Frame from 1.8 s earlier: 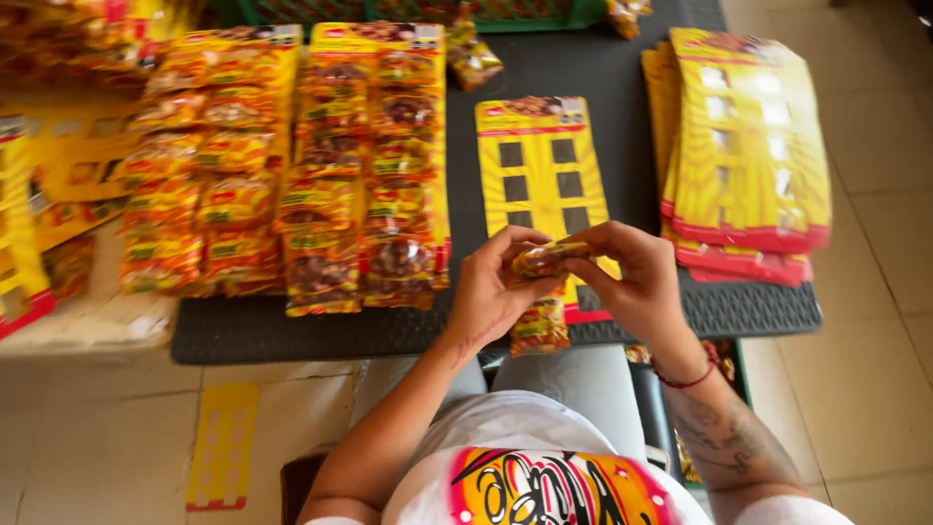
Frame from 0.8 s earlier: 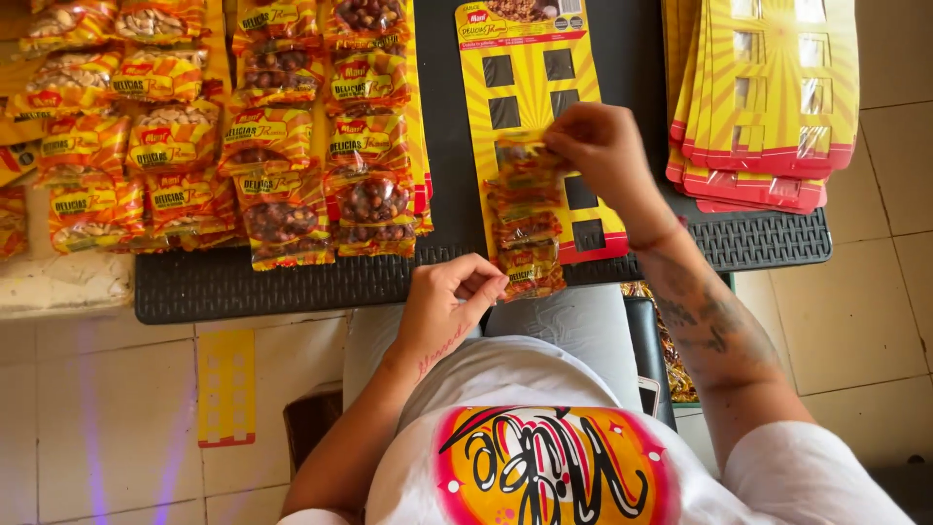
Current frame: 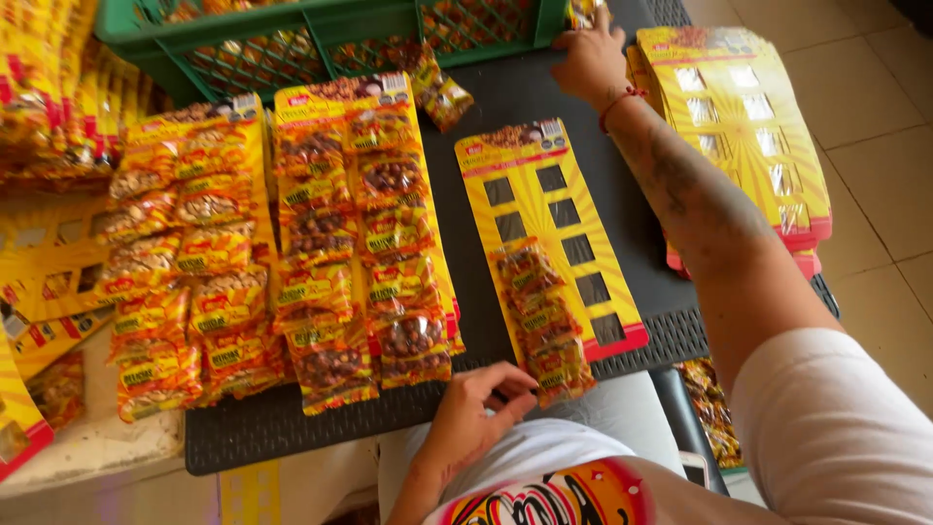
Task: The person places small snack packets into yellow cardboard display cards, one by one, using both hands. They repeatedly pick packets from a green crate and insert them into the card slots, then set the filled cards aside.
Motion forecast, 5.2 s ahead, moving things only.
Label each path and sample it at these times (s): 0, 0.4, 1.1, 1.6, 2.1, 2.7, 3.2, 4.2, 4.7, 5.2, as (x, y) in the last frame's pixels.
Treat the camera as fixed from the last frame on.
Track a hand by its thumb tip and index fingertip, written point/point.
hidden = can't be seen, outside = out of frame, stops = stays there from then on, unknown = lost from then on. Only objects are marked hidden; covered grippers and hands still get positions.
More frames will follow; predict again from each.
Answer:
yellow-orange snack packet: (585, 17) (571, 70) (534, 184) (562, 182) (563, 174) (572, 146) hidden hidden hidden hidden
yellow-orange snack packet: hidden (590, 13) (590, 13) (590, 13) hidden hidden hidden (568, 30) (563, 83) (553, 185)
left hand: (534, 400)/(537, 389) (535, 405)/(540, 396) (558, 189)/(512, 153) (570, 204)/(539, 169) (529, 187)/(526, 191) (525, 203)/(511, 184) (525, 215)/(503, 179) (564, 236)/(528, 202) (569, 231)/(521, 209) (548, 194)/(523, 147)
right hand: (554, 70)/(547, 49) (581, 64)/(586, 60) (544, 166)/(565, 147) (554, 154)/(561, 163) (587, 135)/(590, 148) (601, 127)/(607, 124) (504, 203)/(511, 207) (569, 45)/(580, 56) (572, 94)/(571, 81) (530, 197)/(536, 167)

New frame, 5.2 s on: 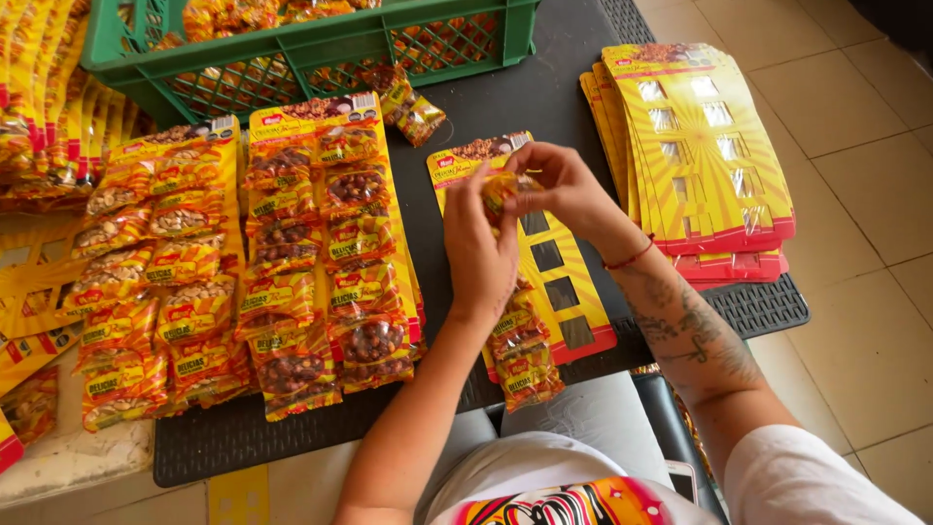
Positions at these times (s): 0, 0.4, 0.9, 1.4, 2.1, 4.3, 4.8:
yellow-orange snack packet: (503, 193) (519, 180) (550, 184) (467, 207) (444, 206) stops
handful of snack packets: hidden hidden hidden hidden hidden (753, 332) (807, 84)
left hand: (514, 204)/(485, 159) (524, 202)/(485, 188) (573, 249)/(569, 240) (610, 297)/(608, 304) (617, 292)/(607, 286) (699, 317)/(701, 329) (559, 397)/(556, 318)
right hand: (498, 208)/(503, 179) (536, 153)/(535, 151) (540, 150)/(554, 142) (461, 183)/(467, 173) outside (723, 347)/(760, 332) (748, 122)/(765, 71)

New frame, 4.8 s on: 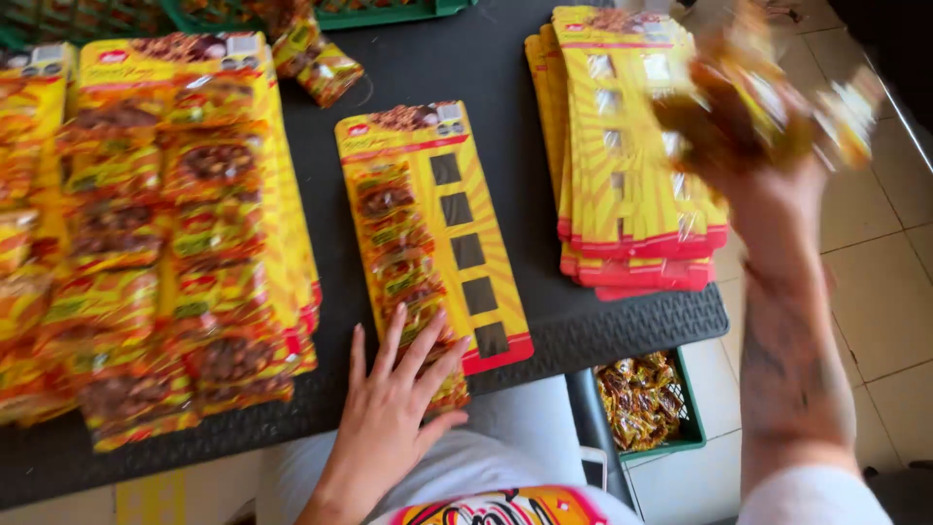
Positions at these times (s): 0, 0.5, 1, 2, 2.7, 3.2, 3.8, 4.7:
handful of snack packets: (758, 109) (413, 102) (413, 102) hidden hidden hidden hidden hidden
yellow-orange snack packet: hidden (521, 133) (462, 373) (444, 431) (469, 372) (455, 383) stops
yellow-orange snack packet: hidden hidden hidden hidden hidden (457, 217) (445, 382) (430, 348)
left hand: (470, 417)/(470, 336) (411, 432)/(400, 368) (463, 398)/(459, 363) (444, 407)/(449, 405) (488, 406)/(466, 352) (409, 391)/(380, 315) (437, 363)/(438, 355) (459, 244)/(456, 218)
right hand: (694, 137)/(719, 78) (526, 99)/(531, 86) (468, 370)/(485, 365) (458, 400)/(459, 396) (478, 263)/(483, 266) (447, 207)/(489, 196) (465, 356)/(476, 359) (491, 90)/(504, 83)

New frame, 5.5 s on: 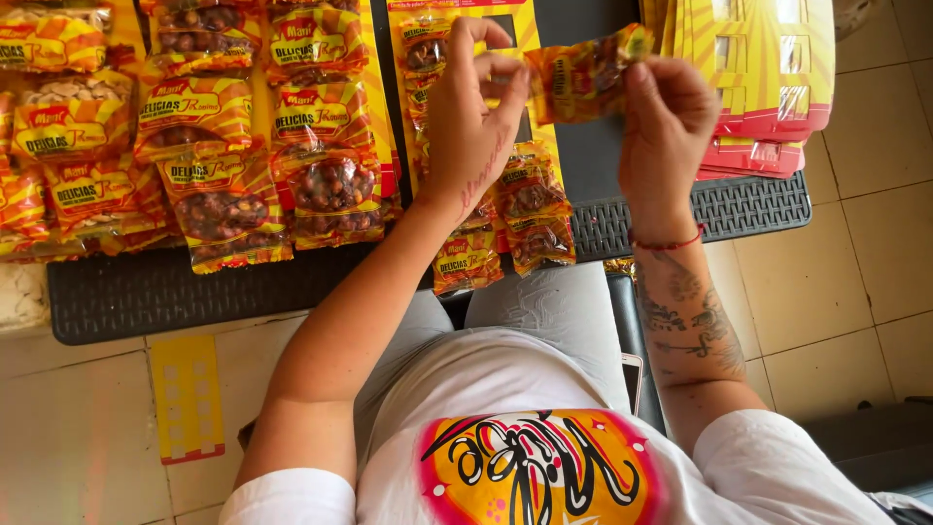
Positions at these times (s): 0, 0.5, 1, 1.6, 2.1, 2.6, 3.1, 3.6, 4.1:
yellow-orange snack packet: (586, 79) (533, 135) (533, 151) stops
yellow-orange snack packet: hidden hidden outside (587, 63) (528, 95) stops
yellow-orange snack packet: hidden hidden hidden hidden hidden hidden (502, 50) (494, 17) (518, 31)
left hand: (529, 67)/(507, 56) (534, 121)/(525, 94) (530, 72)/(512, 67) (557, 98)/(521, 72) (524, 83)/(515, 36) (573, 126)/(514, 43) (529, 116)/(472, 3) (482, 91)/outside (574, 159)/(549, 68)
right hand: (634, 73)/(639, 65) (529, 44)/(521, 56) outside (570, 60)/(612, 25) (516, 53)/(517, 57) outside (504, 92)/(532, 26) (536, 34)/(510, 11) (643, 289)/(651, 292)

